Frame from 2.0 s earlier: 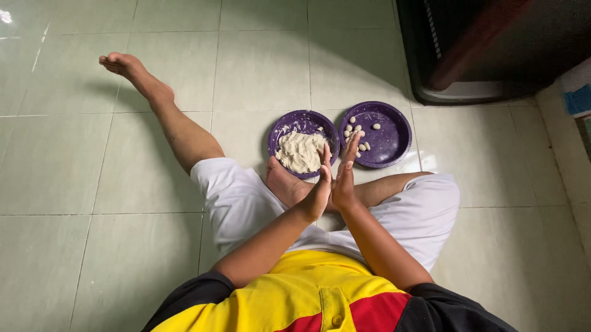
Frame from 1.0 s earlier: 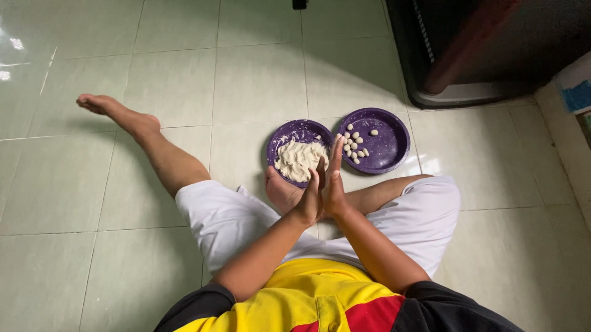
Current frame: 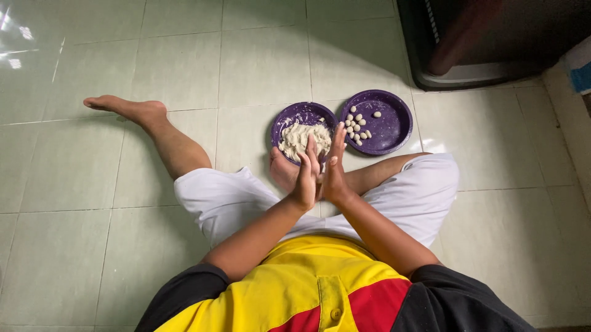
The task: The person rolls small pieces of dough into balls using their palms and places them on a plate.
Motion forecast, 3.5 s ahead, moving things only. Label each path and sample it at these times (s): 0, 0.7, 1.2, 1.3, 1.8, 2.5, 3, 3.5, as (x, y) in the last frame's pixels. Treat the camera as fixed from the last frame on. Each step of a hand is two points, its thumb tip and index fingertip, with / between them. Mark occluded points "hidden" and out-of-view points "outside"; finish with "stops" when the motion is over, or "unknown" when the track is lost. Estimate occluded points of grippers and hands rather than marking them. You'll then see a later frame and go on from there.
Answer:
left hand: (301, 154)/(298, 134) (296, 157)/(307, 130) (315, 151)/(297, 147) (311, 164)/(300, 148) (307, 152)/(311, 133) (305, 157)/(314, 138) (303, 154)/(314, 132) (297, 146)/(312, 126)
right hand: (337, 157)/(344, 124) (332, 158)/(338, 126) (333, 165)/(339, 130) (340, 158)/(345, 130) (336, 152)/(345, 126) (336, 158)/(342, 119) (334, 164)/(344, 125) (328, 169)/(336, 131)

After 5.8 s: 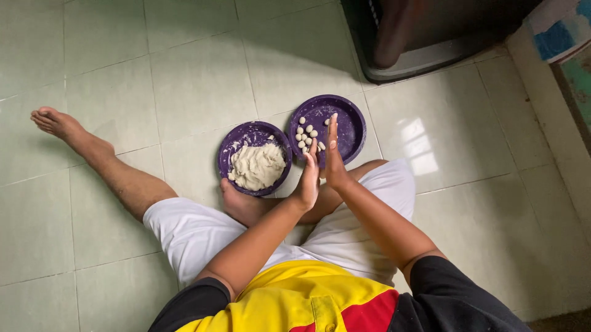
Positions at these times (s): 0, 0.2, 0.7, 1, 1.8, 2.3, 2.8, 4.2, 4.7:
small white dough ball: hidden hidden hidden (341, 149) (353, 155) (334, 149) stops
left hand: (308, 155)/(311, 139) (333, 147)/(325, 124) (325, 130)/(305, 111) (319, 126)/(307, 112) (294, 150)/(295, 142) (303, 170)/(302, 163) (292, 175)/(290, 167) (276, 181)/(270, 173) (298, 182)/(290, 171)
right hand: (334, 140)/(335, 116) (343, 134)/(337, 116) (347, 129)/(322, 127) (349, 128)/(319, 132) (365, 133)/(347, 131) (362, 133)/(341, 130) (358, 146)/(338, 149) (328, 149)/(312, 153) (324, 146)/(306, 150)

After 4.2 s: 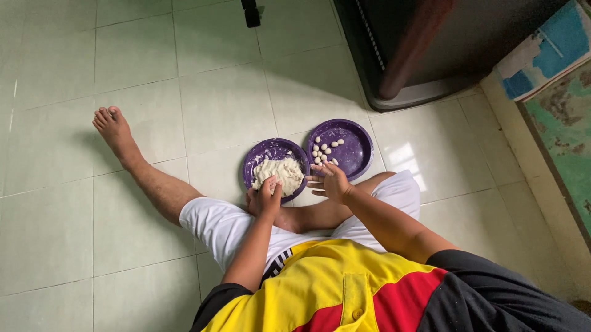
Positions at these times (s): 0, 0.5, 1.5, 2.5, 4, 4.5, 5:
left hand: (279, 182)/(274, 176) (297, 187)/(290, 178) (309, 195)/(299, 186) (306, 196)/(302, 192) (308, 195)/(296, 173) stops
right hand: (325, 158)/(310, 164) (321, 157)/(305, 161) (321, 157)/(312, 158) (318, 156)/(310, 158) (329, 150)/(305, 149) stops

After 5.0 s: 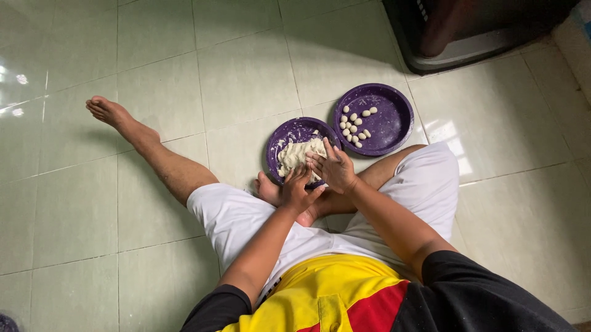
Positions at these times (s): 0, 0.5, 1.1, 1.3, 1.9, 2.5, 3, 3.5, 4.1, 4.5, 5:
left hand: (325, 189)/(311, 166) (324, 189)/(313, 167) (322, 172)/(311, 163) (321, 170)/(309, 161) (324, 176)/(313, 163) stops
right hand: (337, 146)/(325, 136) (331, 147)/(325, 135) (328, 152)/(327, 134) (326, 155)/(325, 136) (329, 160)/(329, 142) (327, 163)/(329, 141) (328, 164)/(331, 139) (332, 161)/(334, 138) (332, 163)/(334, 141) (332, 163)/(334, 140) (336, 156)/(336, 137)

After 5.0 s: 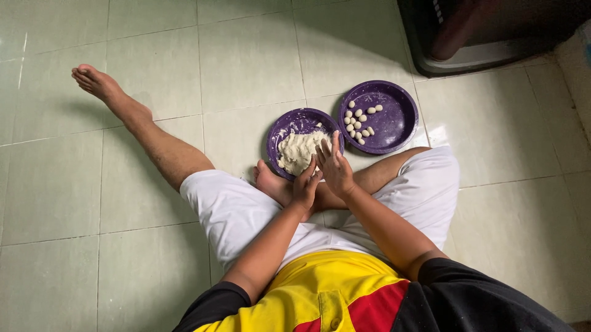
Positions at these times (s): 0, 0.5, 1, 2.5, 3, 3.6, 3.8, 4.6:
left hand: (322, 172)/(317, 156) (320, 171)/(318, 157) (323, 172)/(321, 158) (307, 162)/(300, 142) (308, 159)/(301, 145) (310, 162)/(310, 149) (311, 165)/(312, 151) (309, 161)/(305, 146)
right hand: (339, 150)/(339, 130) (340, 149)/(340, 130) (343, 148)/(342, 129) (385, 130)/(352, 111) (327, 151)/(322, 132) (335, 151)/(324, 136) (340, 150)/(327, 136) (332, 152)/(321, 136)

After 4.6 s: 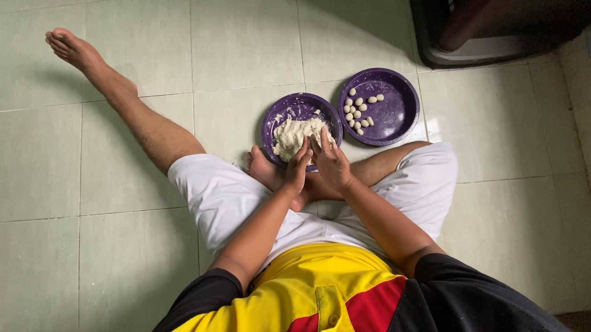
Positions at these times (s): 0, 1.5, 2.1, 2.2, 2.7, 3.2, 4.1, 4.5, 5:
left hand: (310, 150)/(305, 134) (312, 156)/(310, 142) (306, 152)/(309, 142) (307, 152)/(313, 147) (307, 154)/(306, 142) (310, 156)/(311, 145) (309, 156)/(310, 143) (313, 161)/(314, 149) (308, 155)/(307, 140)
right hand: (335, 142)/(323, 125) (328, 148)/(324, 126) (318, 158)/(315, 132) (320, 157)/(317, 132) (320, 157)/(315, 133) (325, 152)/(323, 129) (323, 153)/(322, 129) (327, 150)/(327, 126) (321, 155)/(322, 130)

